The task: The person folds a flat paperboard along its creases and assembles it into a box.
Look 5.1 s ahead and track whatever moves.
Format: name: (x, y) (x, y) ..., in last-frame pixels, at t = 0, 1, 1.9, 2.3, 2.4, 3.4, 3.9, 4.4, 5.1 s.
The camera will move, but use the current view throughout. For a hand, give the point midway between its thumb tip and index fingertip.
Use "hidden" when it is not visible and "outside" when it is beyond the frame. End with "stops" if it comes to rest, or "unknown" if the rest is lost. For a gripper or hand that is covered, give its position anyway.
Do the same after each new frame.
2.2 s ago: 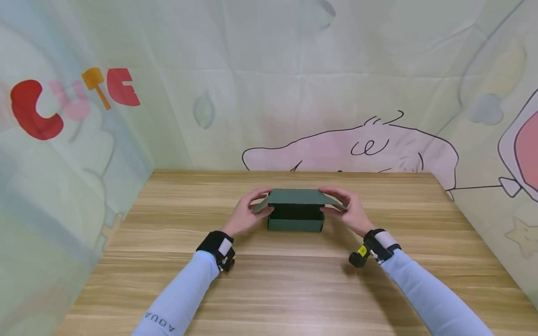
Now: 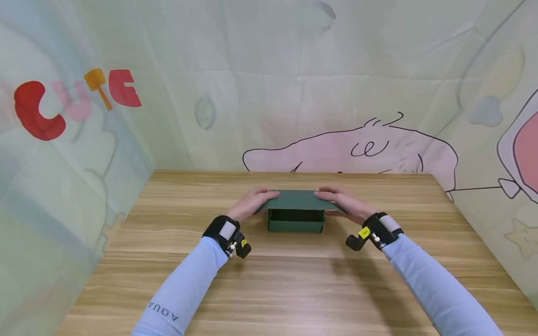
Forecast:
left hand: (282, 196) (279, 197) (281, 202) (282, 202) (282, 202) (285, 206) (286, 207) (285, 207) (285, 203)
right hand: (324, 191) (323, 198) (321, 202) (320, 202) (320, 202) (318, 204) (319, 204) (319, 205) (321, 200)

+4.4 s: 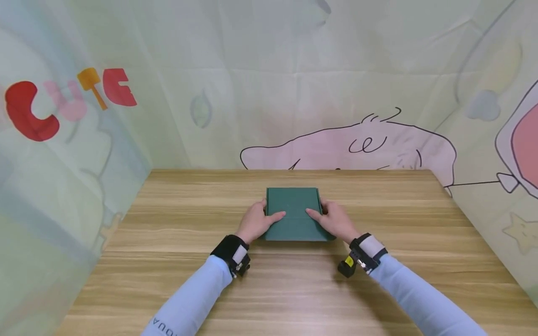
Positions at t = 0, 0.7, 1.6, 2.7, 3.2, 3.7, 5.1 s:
left hand: (283, 205) (282, 201) (285, 203) (284, 202) (282, 205) (282, 208) (270, 205)

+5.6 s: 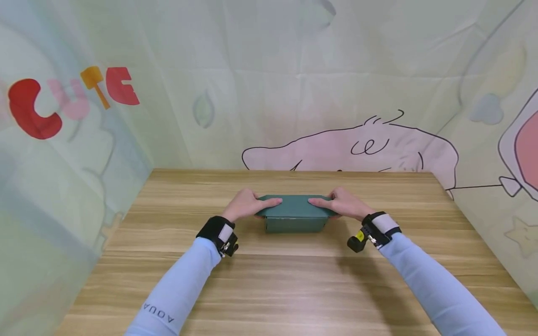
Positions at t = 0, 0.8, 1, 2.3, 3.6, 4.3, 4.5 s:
left hand: (274, 208) (296, 210) (296, 210) (292, 203) (289, 204) stops
right hand: (326, 206) (317, 195) (315, 198) (313, 205) stops

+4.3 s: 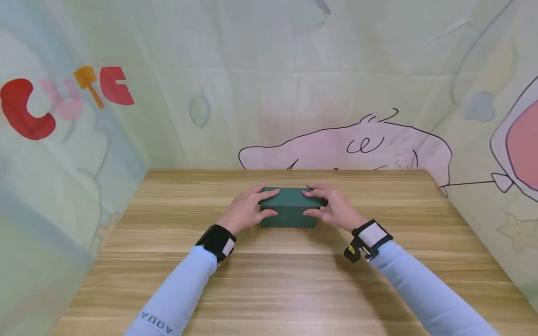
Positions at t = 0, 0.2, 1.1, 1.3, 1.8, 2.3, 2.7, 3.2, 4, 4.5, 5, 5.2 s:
left hand: (285, 202) (283, 200) (278, 192) (273, 189) (270, 185) (269, 183) (269, 187) (270, 181) (271, 185) (271, 187) stops
right hand: (309, 203) (309, 203) (316, 195) (316, 193) (317, 188) (320, 185) (320, 181) (322, 177) (322, 179) (320, 183) (319, 191) (318, 192)

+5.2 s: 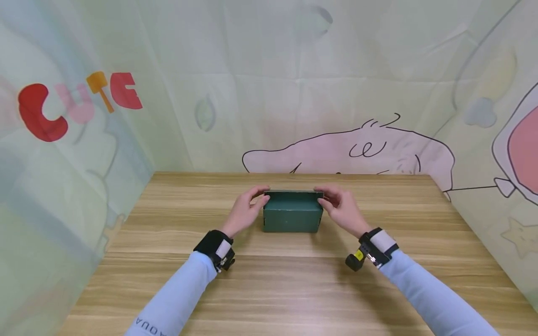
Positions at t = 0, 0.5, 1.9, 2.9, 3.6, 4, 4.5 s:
left hand: (276, 192) (281, 199) (279, 189) (274, 181) (274, 183) stops
right hand: (320, 195) (313, 201) (316, 189) (320, 182) (322, 185) stops

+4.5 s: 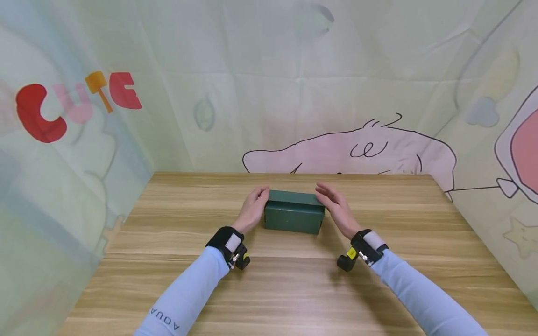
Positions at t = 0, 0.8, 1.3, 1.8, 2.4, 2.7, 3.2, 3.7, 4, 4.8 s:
left hand: (274, 187) (276, 194) (277, 194) (276, 191) (276, 204) stops
right hand: (323, 188) (321, 190) (319, 193) (323, 191) (318, 201) stops

